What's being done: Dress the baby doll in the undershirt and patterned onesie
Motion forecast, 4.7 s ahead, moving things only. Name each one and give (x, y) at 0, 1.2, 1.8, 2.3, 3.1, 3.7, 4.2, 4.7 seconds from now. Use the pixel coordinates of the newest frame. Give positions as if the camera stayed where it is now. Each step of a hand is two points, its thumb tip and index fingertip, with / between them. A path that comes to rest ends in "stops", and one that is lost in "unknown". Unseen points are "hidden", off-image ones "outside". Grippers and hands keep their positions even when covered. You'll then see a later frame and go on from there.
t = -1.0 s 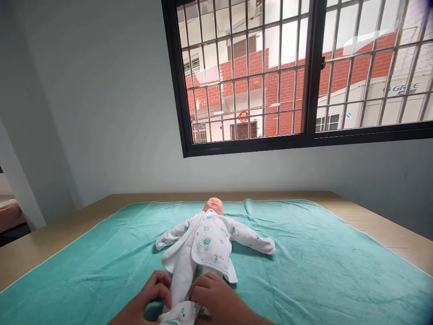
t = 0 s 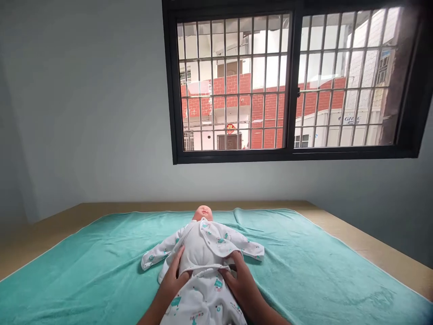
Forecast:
white patterned baby pants: (204, 300) (205, 268) (205, 282) (205, 295) (202, 291) (202, 283) (203, 282) (200, 286)
baby doll: (202, 237) (201, 230) stops
left hand: (185, 266)/(184, 248) (192, 261)/(190, 242) (191, 255)/(187, 252) (189, 246)/(183, 255) (184, 253)/(181, 261) (188, 266)/(185, 254) (185, 250)/(182, 245) (180, 253)/(180, 246)
right hand: (222, 267)/(222, 262) (214, 245)/(211, 230) (219, 243)/(215, 238) (217, 239)/(221, 244) (219, 239)/(225, 250) (222, 256)/(215, 248) (216, 242)/(220, 246) (215, 244)/(213, 241)

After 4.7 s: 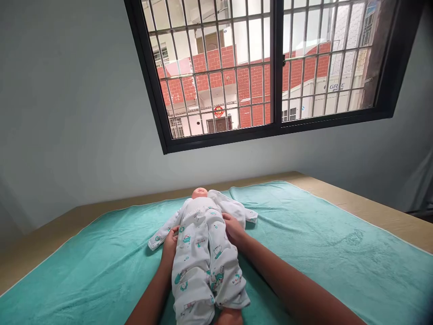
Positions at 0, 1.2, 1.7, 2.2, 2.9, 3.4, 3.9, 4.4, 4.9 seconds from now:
white patterned baby pants: (206, 257) (206, 253) (205, 247) (207, 245) (208, 248) stops
left hand: (184, 234)/(182, 228) (188, 231)/(187, 230) (187, 215)/(185, 220) (186, 215)/(187, 219) (180, 215)/(181, 218) (184, 212)/(186, 218) unknown
right hand: (215, 221)/(213, 219) (217, 221)/(219, 223) (217, 216)/(216, 217) (217, 211)/(214, 208) (217, 206)/(213, 203) (213, 205)/(212, 204) (215, 206)/(217, 208) (215, 211)/(217, 212) (216, 208)/(222, 210)

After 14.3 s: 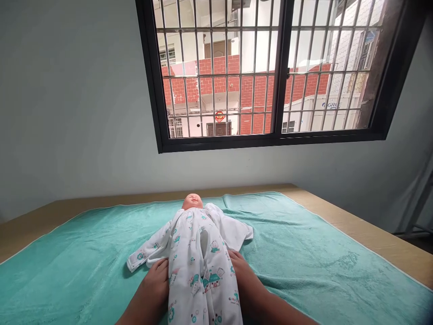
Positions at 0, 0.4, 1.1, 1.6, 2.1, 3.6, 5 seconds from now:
white patterned long-sleeved baby shirt: (200, 221) (197, 223) (195, 228) (197, 232) (195, 234) (189, 239) (189, 236)
left hand: (178, 279)/(186, 269) (156, 268)/(168, 267) (133, 251)/(141, 244) (181, 290)/(192, 265) (185, 290)/(197, 268) outside (172, 257)/(177, 251)

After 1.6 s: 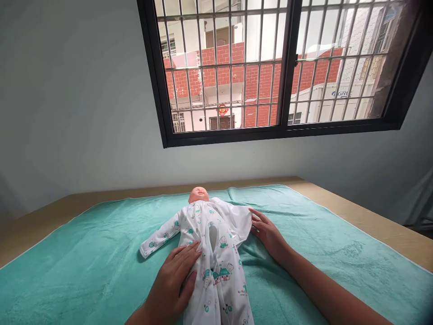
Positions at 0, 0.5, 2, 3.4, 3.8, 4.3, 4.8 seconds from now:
white patterned long-sleeved baby shirt: (205, 222) (203, 224) (197, 229) (197, 226) (198, 230) stops
left hand: (192, 273)/(202, 251) (196, 273)/(206, 254) outside/(225, 313) (183, 244)/(187, 238) (191, 207)/(193, 205) (194, 196)/(196, 199) (192, 201)/(194, 203)
right hand: (253, 222)/(247, 209) (237, 228)/(230, 208) (206, 199)/(214, 198) (200, 203)/(197, 206) (204, 198)/(200, 202) (198, 196)/(200, 204) (193, 205)/(199, 210)

